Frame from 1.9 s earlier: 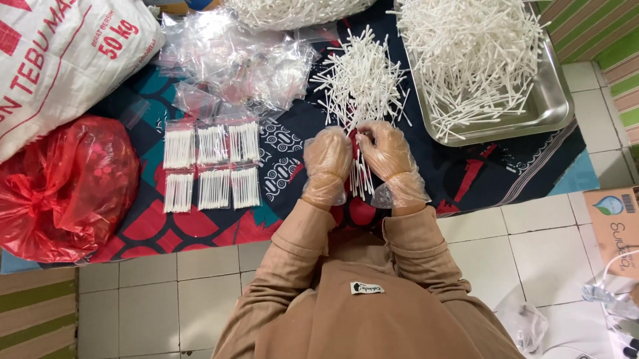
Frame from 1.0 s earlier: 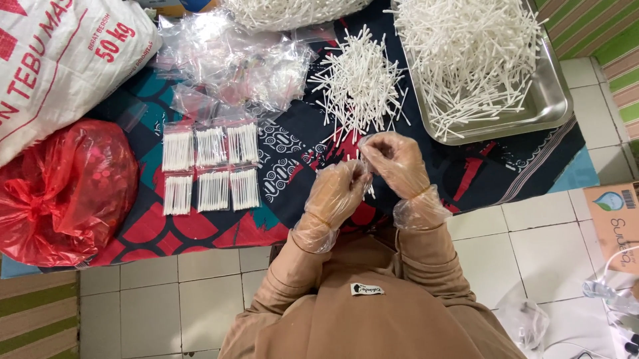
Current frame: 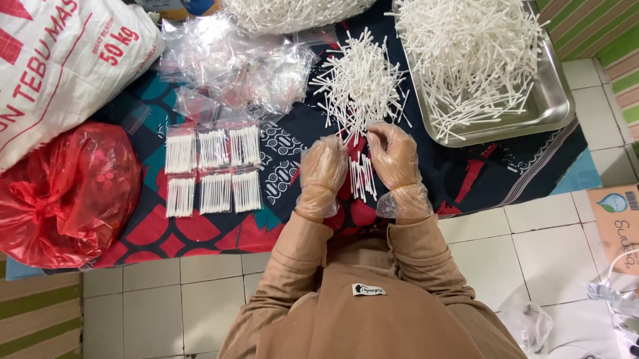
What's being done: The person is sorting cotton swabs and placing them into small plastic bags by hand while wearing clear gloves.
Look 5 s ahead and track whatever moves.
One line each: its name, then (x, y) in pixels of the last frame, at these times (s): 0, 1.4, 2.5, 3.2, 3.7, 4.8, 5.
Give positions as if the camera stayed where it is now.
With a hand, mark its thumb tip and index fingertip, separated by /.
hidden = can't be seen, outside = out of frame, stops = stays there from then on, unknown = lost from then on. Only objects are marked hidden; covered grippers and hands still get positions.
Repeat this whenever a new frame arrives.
left hand: (347, 147)/(335, 143) (357, 138)/(346, 141) (354, 159)/(353, 156) (353, 190)/(340, 187) (346, 184)/(338, 191) (347, 160)/(350, 166) (344, 179)/(341, 184)
right hand: (369, 136)/(367, 131) (362, 133)/(356, 125) (381, 134)/(386, 129) (371, 154)/(368, 151) (362, 150)/(359, 147) (357, 170)/(354, 169) (375, 161)/(371, 160)

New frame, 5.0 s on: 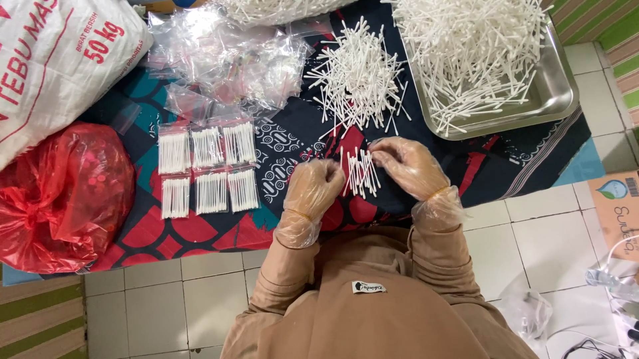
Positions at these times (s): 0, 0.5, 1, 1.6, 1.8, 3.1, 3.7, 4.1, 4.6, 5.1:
white cotton swab: hidden hidden hidden hidden hidden (355, 139) (362, 143) (348, 150) (375, 169) hidden
left hand: (343, 173)/(340, 179) (348, 154)/(340, 152) (349, 124)/(347, 124) (367, 150)/(363, 151) (363, 163)/(353, 166) (350, 149)/(349, 147) (355, 156)/(350, 152) (344, 154)/(336, 150) (343, 161)/(340, 158) (351, 171)/(347, 176)
right hand: (376, 155)/(371, 153) (368, 139)/(365, 134) (356, 121)/(374, 128) (373, 129)/(369, 120) (362, 144)/(363, 135) (363, 127)/(364, 123) (381, 132)/(386, 127) (363, 148)/(366, 148) (381, 155)/(379, 149) (373, 165)/(368, 164)

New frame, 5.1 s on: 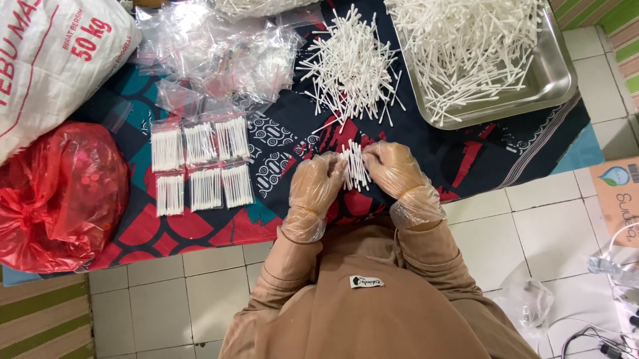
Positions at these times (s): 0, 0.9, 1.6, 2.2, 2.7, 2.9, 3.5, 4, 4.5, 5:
small clear plastic zip bag: hidden hidden (224, 64) (237, 60) (322, 129) (328, 171) (326, 204) (319, 206) (335, 203) (331, 206)
left hand: (345, 164)/(342, 169) (253, 98)/(231, 92) (267, 95)/(240, 92) (286, 97)/(262, 88) (341, 172)/(312, 122) (353, 217)/(321, 139) (346, 244)/(328, 191) (336, 202)/(322, 173) (346, 224)/(345, 185) (342, 225)/(337, 191)
right hand: (367, 158)/(363, 157) (264, 83)/(256, 78) (239, 61)/(232, 56) (264, 62)/(245, 50) (375, 130)/(362, 111) (383, 163)/(359, 153) (367, 186)/(346, 185) (350, 230)/(349, 215) (325, 224)/(331, 216) (323, 226)/(324, 221)

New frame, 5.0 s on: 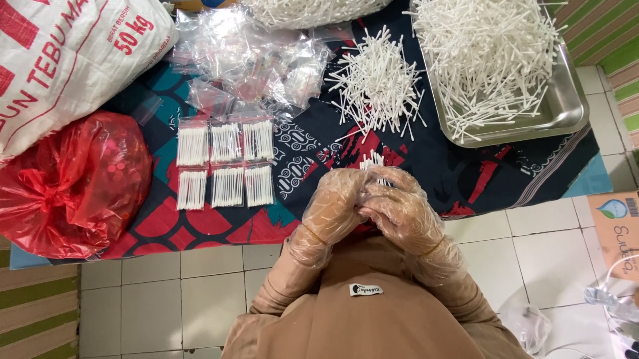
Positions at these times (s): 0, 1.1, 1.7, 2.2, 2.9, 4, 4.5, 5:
small clear plastic zip bag: (365, 191) (341, 177) (350, 182) (357, 188) (345, 183) (356, 189) (343, 183) (348, 184)
white cotton swab: hidden hidden (407, 166) (357, 184) hidden hidden hidden hidden
left hand: (374, 212)/(374, 177) (360, 177)/(348, 161) (371, 186)/(358, 167) (376, 188)/(373, 171) (363, 179)/(355, 159) (365, 187)/(365, 171) (371, 187)/(354, 162) (378, 197)/(359, 175)
right hand: (359, 209)/(359, 205) (384, 163)/(392, 165) (416, 148)/(420, 138) (364, 186)/(363, 182) (386, 159)/(389, 162) (372, 175)/(366, 173) (388, 167)/(390, 165) (408, 157)/(407, 149)

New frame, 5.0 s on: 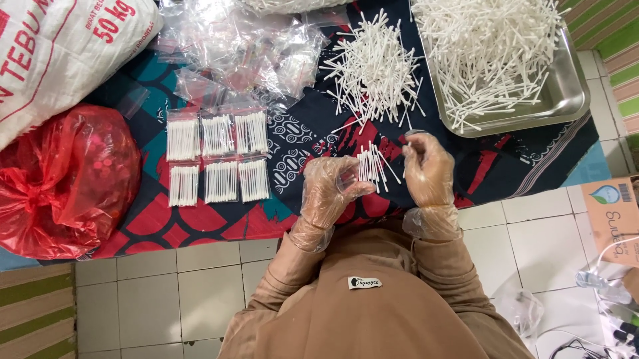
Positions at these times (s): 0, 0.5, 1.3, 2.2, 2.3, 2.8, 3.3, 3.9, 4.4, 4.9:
small clear plastic zip bag: (346, 178) (354, 186) (341, 177) (336, 179) (330, 176) (336, 177) (351, 181) (335, 177) (336, 177) (346, 181)
left hand: (378, 192)/(358, 169) (368, 174)/(370, 156) (369, 179)/(354, 167) (362, 177)/(349, 165) (357, 173)/(342, 158) (363, 174)/(345, 155) (375, 186)/(362, 167) (360, 179)/(345, 154) (349, 178)/(346, 150) (374, 192)/(358, 168)
right hand: (407, 148)/(406, 140) (361, 180)/(363, 177) (391, 155)/(394, 156) (384, 156)/(386, 148) (380, 161)/(386, 154) (381, 145)/(387, 151) (408, 148)/(410, 145) (392, 154)/(392, 152) (380, 160)/(385, 158) (414, 146)/(414, 140)

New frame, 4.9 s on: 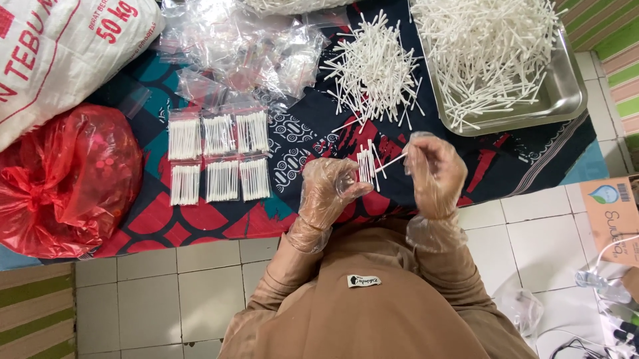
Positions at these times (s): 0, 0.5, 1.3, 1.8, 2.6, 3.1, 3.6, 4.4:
small clear plastic zip bag: (346, 182) (339, 180) (338, 180) (349, 185) (334, 177) (338, 179) (347, 180) (328, 176)
left hand: (374, 192)/(358, 168) (368, 186)/(352, 167) (369, 193)/(351, 166) (369, 187)/(359, 163) (367, 186)/(345, 169) (368, 188)/(351, 165) (373, 187)/(357, 167) (358, 181)/(339, 167)
right hand: (412, 147)/(413, 140) (383, 156)/(371, 153) (390, 152)/(392, 140) (361, 179)/(363, 176) (372, 159)/(378, 160) (376, 166)/(381, 166) (396, 162)/(400, 160) (378, 148)/(384, 148)

